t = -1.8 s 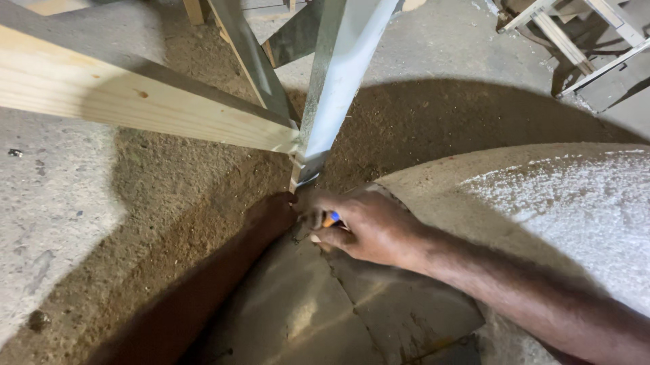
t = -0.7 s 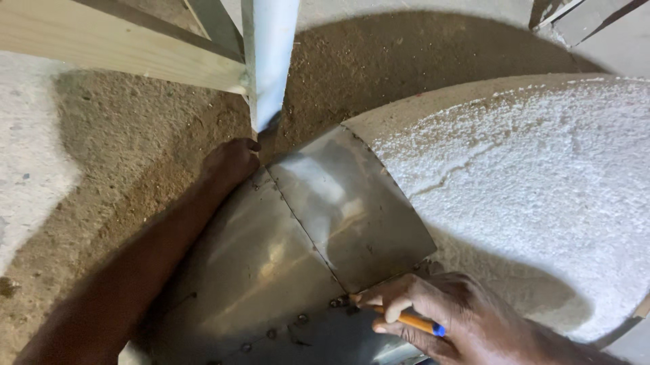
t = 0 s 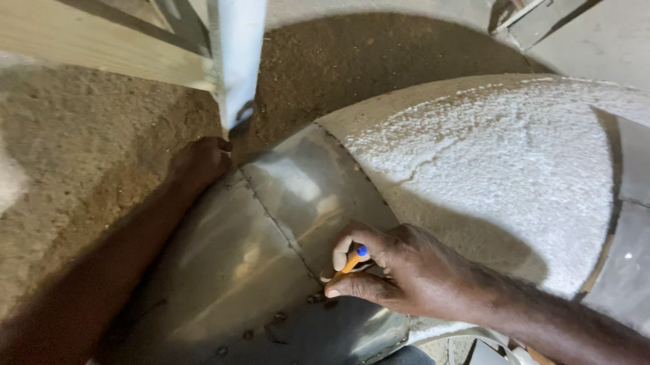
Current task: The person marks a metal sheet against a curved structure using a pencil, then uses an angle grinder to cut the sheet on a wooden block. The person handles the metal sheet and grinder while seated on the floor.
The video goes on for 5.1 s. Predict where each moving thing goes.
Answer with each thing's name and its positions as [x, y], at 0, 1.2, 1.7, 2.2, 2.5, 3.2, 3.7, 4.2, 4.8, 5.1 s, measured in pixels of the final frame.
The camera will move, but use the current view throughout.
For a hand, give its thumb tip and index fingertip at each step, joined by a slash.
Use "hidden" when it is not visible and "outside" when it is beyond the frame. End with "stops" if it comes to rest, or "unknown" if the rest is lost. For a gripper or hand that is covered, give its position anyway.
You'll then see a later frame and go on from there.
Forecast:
orange pen with blue cap: [351, 263] [358, 281] [483, 240] [448, 278] [440, 273] [436, 270] [406, 249] [396, 239] [403, 242] [434, 256]
curved metal sheet with yellow mark: [317, 198] [311, 199] [300, 203] [286, 199] [283, 196] [278, 193] [282, 189] [289, 192] [301, 184] [344, 148]
left hand: [224, 161]/[228, 148] [223, 159]/[230, 149] [227, 163]/[232, 157] [229, 151]/[228, 148] [227, 150]/[226, 147] [234, 138]/[226, 155] [259, 129]/[260, 119] [260, 127]/[255, 117] [295, 77]/[286, 105] [363, 13]/[320, 33]
right hand: [341, 296]/[347, 263] [351, 302]/[359, 274] [462, 254]/[461, 233] [443, 283]/[450, 256] [438, 277]/[443, 253] [434, 275]/[437, 247] [397, 254]/[397, 236] [385, 236]/[388, 221] [390, 236]/[393, 221] [416, 243]/[411, 225]

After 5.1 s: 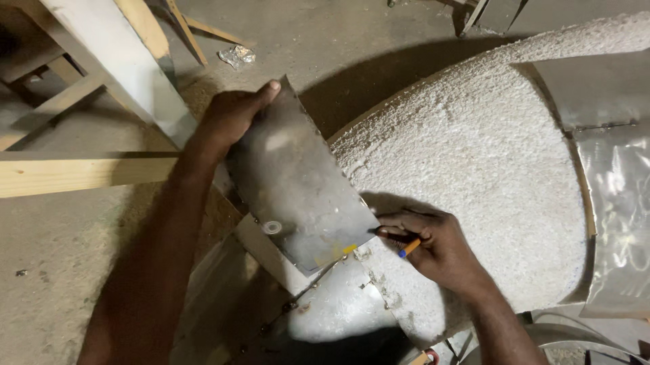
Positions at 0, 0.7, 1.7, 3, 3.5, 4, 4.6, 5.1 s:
orange pen with blue cap: [410, 247] outside hidden outside outside hidden hidden hidden
curved metal sheet with yellow mark: [300, 182] [398, 180] hidden outside outside outside outside outside
left hand: [274, 87]/[264, 110] [300, 114]/[269, 171] outside outside outside outside/[521, 363] outside outside
right hand: [392, 241]/[378, 226] [600, 195]/[588, 204] unknown

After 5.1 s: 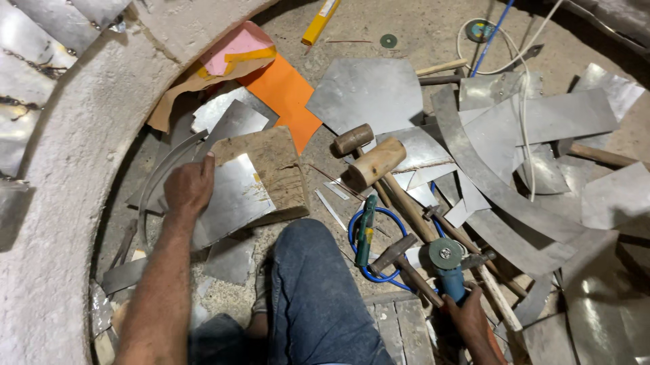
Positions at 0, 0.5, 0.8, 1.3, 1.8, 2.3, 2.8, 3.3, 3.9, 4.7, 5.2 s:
curved metal sheet with yellow mark: [232, 199] [262, 186] [256, 200] [245, 201] [229, 205] [229, 205] [229, 205] [225, 209] [251, 199] [240, 209] [251, 212]
blue angle grinder: [453, 284] [449, 275] [469, 284] [454, 274] [413, 266] [443, 274] [446, 281] [454, 263] [441, 273] [389, 253] [363, 214]
left hand: [211, 155]/[206, 179] [236, 146]/[235, 169] [247, 160]/[238, 171] [251, 188]/[223, 169] [348, 244]/[340, 216] [430, 339]/[426, 317] [409, 341]/[403, 297] [215, 181]/[203, 171] [245, 170]/[231, 190] [208, 174]/[209, 197] [214, 180]/[223, 203]
right hand: [443, 295]/[469, 286] [441, 295]/[455, 290] [460, 302]/[470, 294] [453, 293]/[443, 285] [430, 265]/[418, 264] [483, 269]/[444, 260] [500, 268]/[444, 265] [454, 261]/[444, 262] [435, 271]/[439, 274] [383, 249]/[388, 247] [357, 220]/[384, 200]

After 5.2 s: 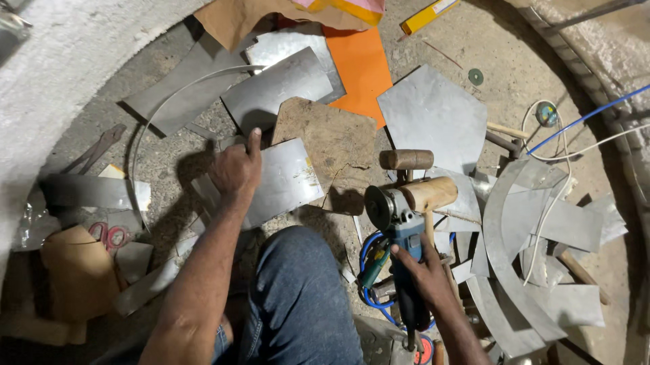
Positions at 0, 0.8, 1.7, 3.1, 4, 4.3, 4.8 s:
curved metal sheet with yellow mark: [272, 182] [280, 203] [274, 205] [277, 206] [278, 206] stops
blue angle grinder: [406, 248] [372, 280] [362, 283] [363, 281] [364, 279] stops
left hand: [259, 133]/[250, 160] [262, 161]/[258, 161] [260, 160]/[257, 154] [263, 160]/[260, 155] stops
right hand: [398, 252]/[420, 237] [366, 278]/[379, 261] [355, 280]/[366, 262] [355, 279]/[368, 261] [353, 276]/[367, 257] [353, 276]/[364, 258] [353, 275]/[362, 262]

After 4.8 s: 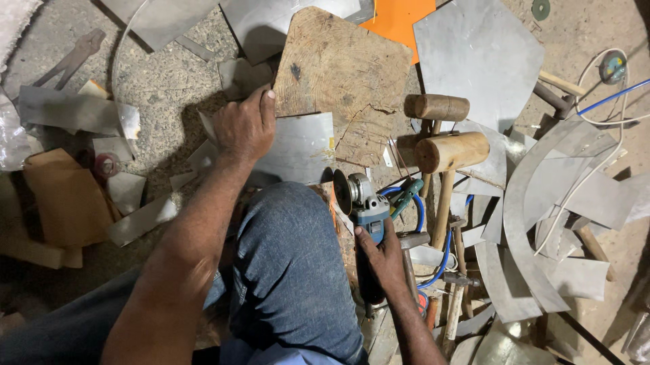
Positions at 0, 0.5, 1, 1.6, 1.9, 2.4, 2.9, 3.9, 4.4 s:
blue angle grinder: [371, 231] [369, 233] [371, 232] [369, 232] [371, 230] [371, 224] [371, 223] [372, 217] [369, 224]
right hand: [359, 230]/[370, 217] [356, 232]/[371, 214] [358, 231]/[370, 218] [355, 231]/[371, 216] [359, 230]/[372, 215] [358, 226]/[373, 209] [357, 224]/[373, 208] [358, 219]/[376, 203] [355, 223]/[372, 206]

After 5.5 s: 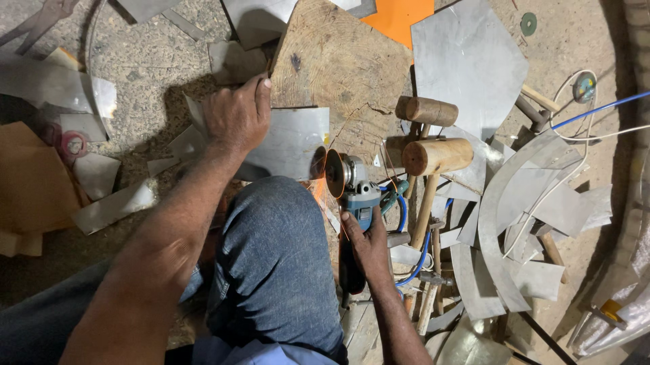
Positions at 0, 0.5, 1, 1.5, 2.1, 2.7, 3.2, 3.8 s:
blue angle grinder: [359, 214] [357, 214] [359, 209] [357, 212] [359, 208] [359, 205] stops

